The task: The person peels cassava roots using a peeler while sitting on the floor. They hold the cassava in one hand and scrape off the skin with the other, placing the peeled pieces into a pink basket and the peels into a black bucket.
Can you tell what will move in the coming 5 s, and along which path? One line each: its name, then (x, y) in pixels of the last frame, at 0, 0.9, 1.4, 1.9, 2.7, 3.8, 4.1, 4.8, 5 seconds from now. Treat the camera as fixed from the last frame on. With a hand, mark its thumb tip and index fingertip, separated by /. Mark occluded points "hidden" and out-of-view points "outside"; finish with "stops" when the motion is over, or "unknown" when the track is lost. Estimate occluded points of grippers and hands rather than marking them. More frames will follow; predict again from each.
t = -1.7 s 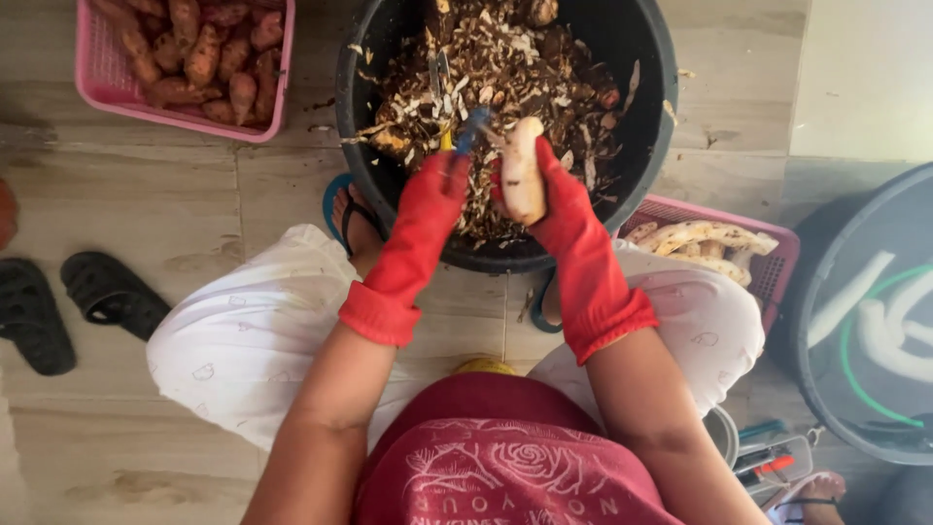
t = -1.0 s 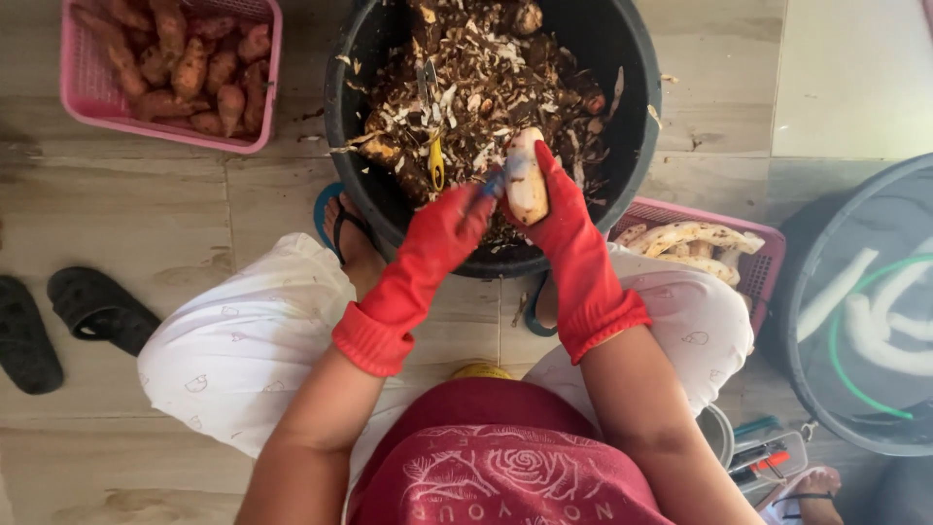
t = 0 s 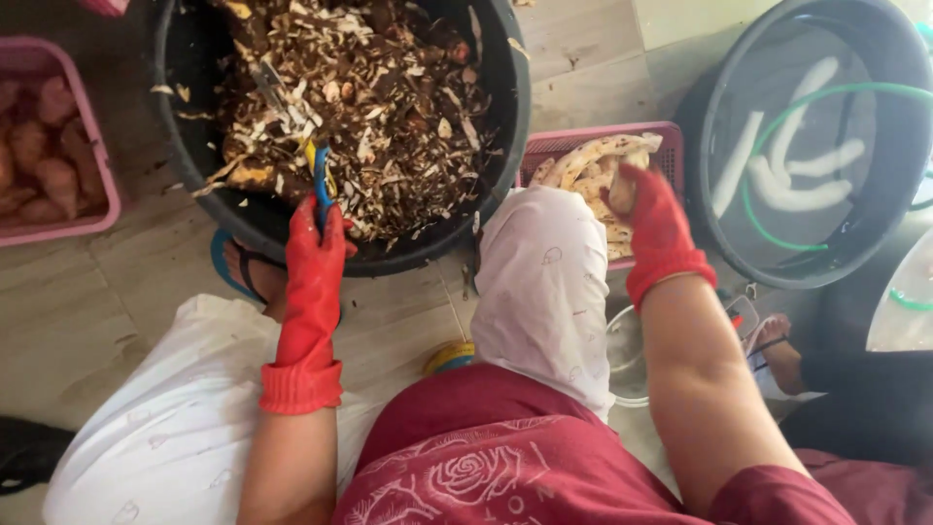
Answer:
blue peeler: (321, 178) (332, 183) (327, 195) (304, 184) (277, 169) (339, 171) (385, 204) (335, 157) (381, 194)
short peeled cassava root: (625, 184) (570, 174) stops
long tapered cassava root: hidden hidden hidden (315, 133) (326, 96) (376, 191) (381, 191) (382, 188) (372, 194)
left hand: (335, 208)/(322, 197) (349, 210)/(328, 195) (342, 207)/(313, 187) (322, 201)/(296, 190) (300, 195)/(291, 189) (340, 182)/(331, 185) (370, 220)/(363, 215) (336, 175)/(327, 185) (370, 208)/(359, 214)
right hand: (620, 164)/(634, 152) (524, 65)/(540, 36) (401, 74)/(403, 70) (325, 135)/(319, 116) (321, 137)/(348, 118) (390, 220)/(414, 199) (393, 219)/(418, 201) (392, 226)/(410, 201) (390, 228)/(408, 205)

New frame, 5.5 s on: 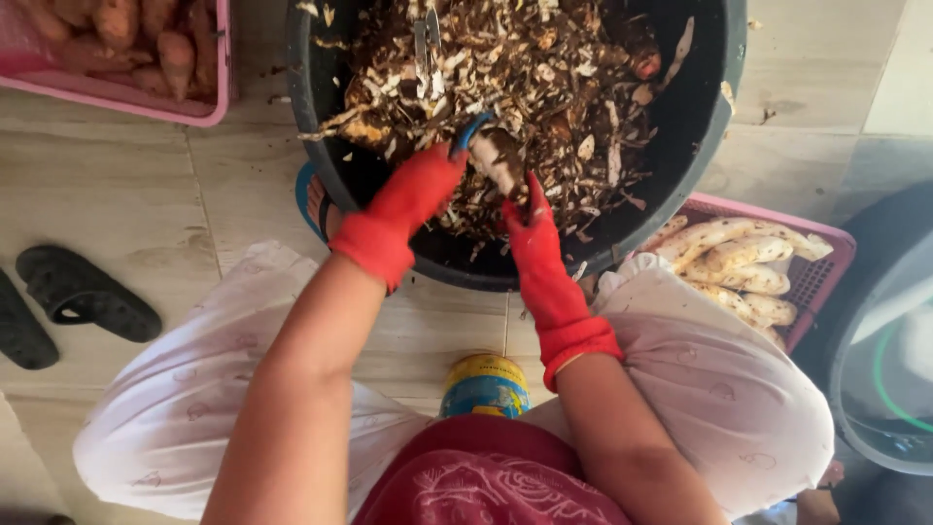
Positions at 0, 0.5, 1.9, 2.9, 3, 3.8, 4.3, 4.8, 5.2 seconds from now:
blue peeler: (468, 133) (478, 130) (496, 156) (500, 180) (498, 190) (493, 143) (484, 137) (475, 126) (471, 121)
left hand: (465, 142)/(457, 155) (480, 148)/(469, 155) (482, 171)/(467, 167) (481, 197)/(465, 196) (476, 198)/(462, 197) (482, 160)/(461, 165) (475, 156)/(455, 159) (472, 151)/(457, 152) (466, 139)/(447, 137)
right hand: (506, 198)/(529, 174) (494, 210)/(521, 183) (499, 211)/(527, 177) (501, 208)/(523, 189) stops

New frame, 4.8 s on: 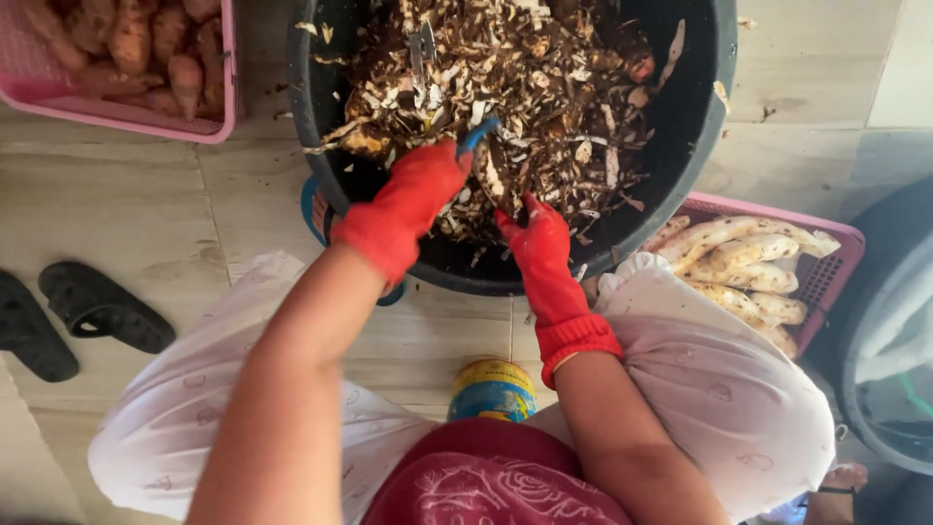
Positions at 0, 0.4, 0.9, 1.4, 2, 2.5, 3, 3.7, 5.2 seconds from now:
blue peeler: (475, 137) (471, 132) (481, 154) (489, 164) (475, 139) (499, 190) (506, 186) (488, 152) (501, 167)
left hand: (472, 162)/(459, 163) (466, 149)/(449, 148) (467, 178)/(453, 173) (474, 182)/(463, 168) (470, 155)/(457, 143) (476, 203)/(464, 198) (489, 197)/(472, 196) (472, 164)/(454, 162) (491, 177)/(471, 166)
right hand: (497, 220)/(525, 199) (501, 213)/(524, 196) (504, 209)/(529, 205) (501, 211)/(528, 204) (501, 213)/(526, 206) (514, 200)/(530, 188) (516, 201)/(550, 181) (509, 208)/(547, 173) (507, 226)/(529, 183)

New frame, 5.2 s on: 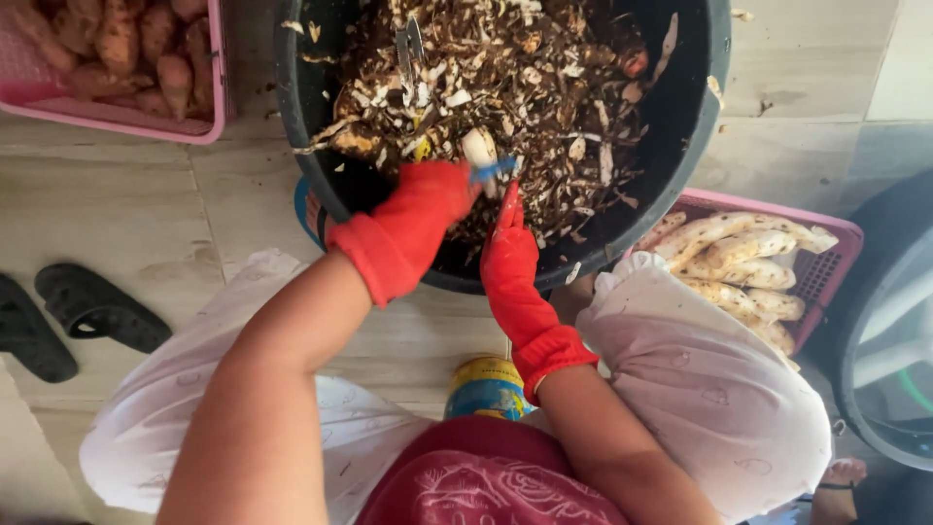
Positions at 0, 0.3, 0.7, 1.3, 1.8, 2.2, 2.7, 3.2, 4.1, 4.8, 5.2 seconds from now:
blue peeler: (490, 169) (461, 121) (456, 136) (526, 192) (531, 194) (538, 188) (525, 198) (485, 168) (447, 128) (523, 207) (514, 192)
long tapered cassava root: (485, 163) (493, 165) (522, 172) (541, 187) (556, 205) (545, 191) (537, 202) (541, 200) (531, 203) (529, 189) (526, 199)
left hand: (480, 179)/(461, 168) (455, 138)/(437, 133) (460, 155)/(476, 168) (500, 234)/(494, 191) (507, 241)/(502, 201) (502, 223)/(497, 196) (499, 230)/(498, 200) (478, 185)/(483, 185) (450, 186)/(441, 171) (490, 233)/(482, 216) (484, 227)/(471, 214)
right hand: (498, 228)/(518, 185) (514, 195)/(519, 179) (606, 111)/(585, 111) (524, 233)/(552, 173) (547, 237)/(556, 196) (544, 215)/(549, 207) (559, 208)/(532, 217) (579, 202)/(534, 218) (506, 250)/(533, 190) (504, 248)/(540, 180) (512, 254)/(538, 178)

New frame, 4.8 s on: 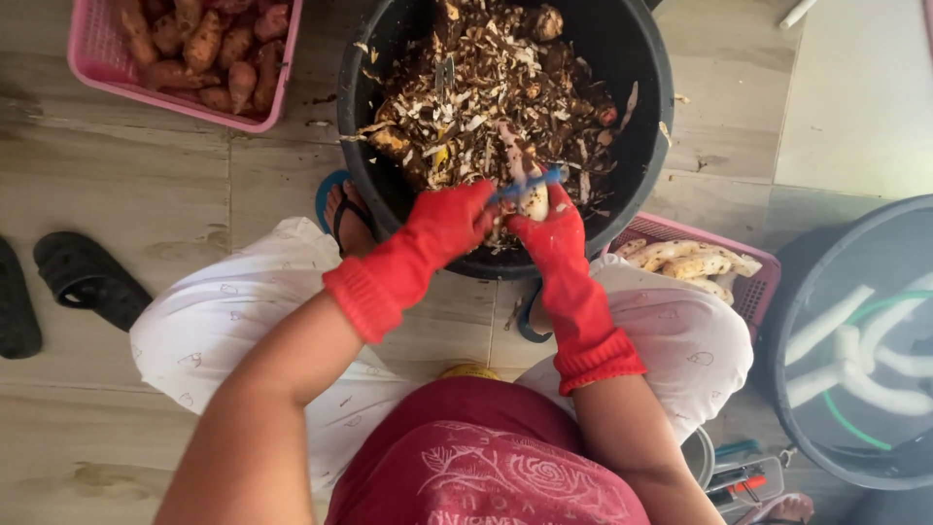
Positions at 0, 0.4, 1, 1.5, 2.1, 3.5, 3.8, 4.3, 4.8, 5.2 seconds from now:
blue peeler: (520, 187) (516, 172) (523, 189) (504, 141) (505, 174) (483, 130) (500, 184) (474, 77) (495, 173) (493, 161)
long tapered cassava root: (525, 178) (523, 182) (518, 176) (516, 175) (517, 187) (527, 180) (526, 184) (506, 191) (517, 186) (509, 188)
left hand: (494, 203)/(487, 196) (492, 193)/(478, 192) (499, 204)/(480, 198) (482, 173)/(467, 172) (483, 185)/(471, 171) (480, 165)/(471, 156) (480, 192)/(483, 191) (495, 117)/(494, 117) (466, 187)/(471, 171) (463, 186)/(463, 170)
right hand: (501, 222)/(533, 174) (508, 226)/(533, 167) (515, 223)/(535, 163) (518, 228)/(532, 172) (526, 225)/(532, 170) (560, 183)/(518, 190) (563, 186)/(533, 200) (535, 189)/(503, 180) (523, 204)/(526, 179) (520, 207)/(513, 190)

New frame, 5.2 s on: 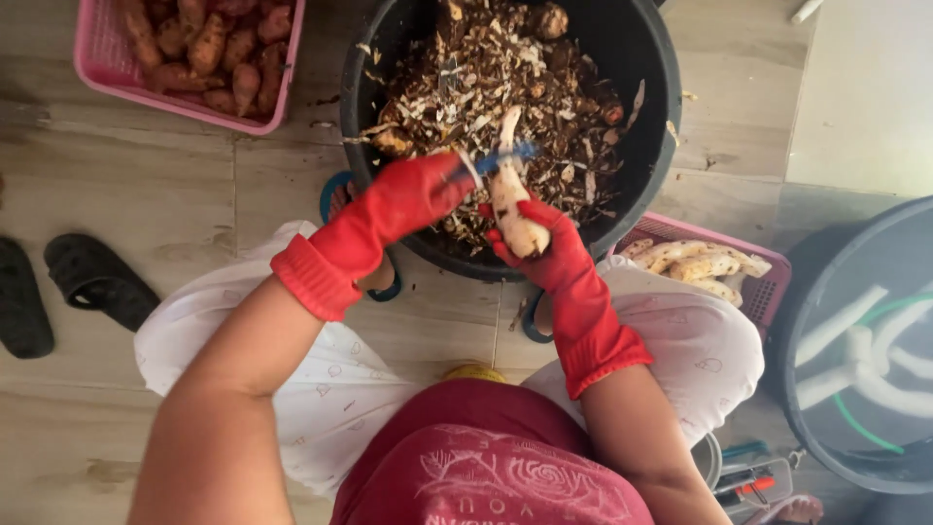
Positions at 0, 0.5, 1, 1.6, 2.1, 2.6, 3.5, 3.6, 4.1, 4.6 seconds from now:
blue peeler: (493, 160) (479, 95) (495, 197) (467, 104) (506, 158) (533, 187) (503, 182) stops
long tapered cassava root: (510, 187) (493, 204) (509, 198) (511, 193) (558, 183) (568, 188) (561, 187) (557, 193) (563, 173) (621, 88)
yellow-handled knife: (446, 105) (446, 105) (446, 105) (446, 105) hidden hidden (453, 97) (456, 103) (484, 75) (610, 44)
left hand: (464, 186)/(463, 170) (488, 110)/(506, 112) (474, 203)/(470, 180) (460, 136)/(453, 134) (502, 207)/(493, 185) (523, 213)/(512, 194) (461, 143)/(434, 135) (464, 149)/(439, 141) (480, 128)/(468, 98) (573, 75)/(571, 65)
right hand: (521, 206)/(514, 189) (522, 216)/(477, 211) (484, 224)/(501, 193) (481, 234)/(495, 197) (583, 162)/(557, 152) (594, 157)/(572, 167) (586, 156)/(568, 168) (583, 158)/(566, 171) (593, 139)/(571, 147) (649, 36)/(605, 66)

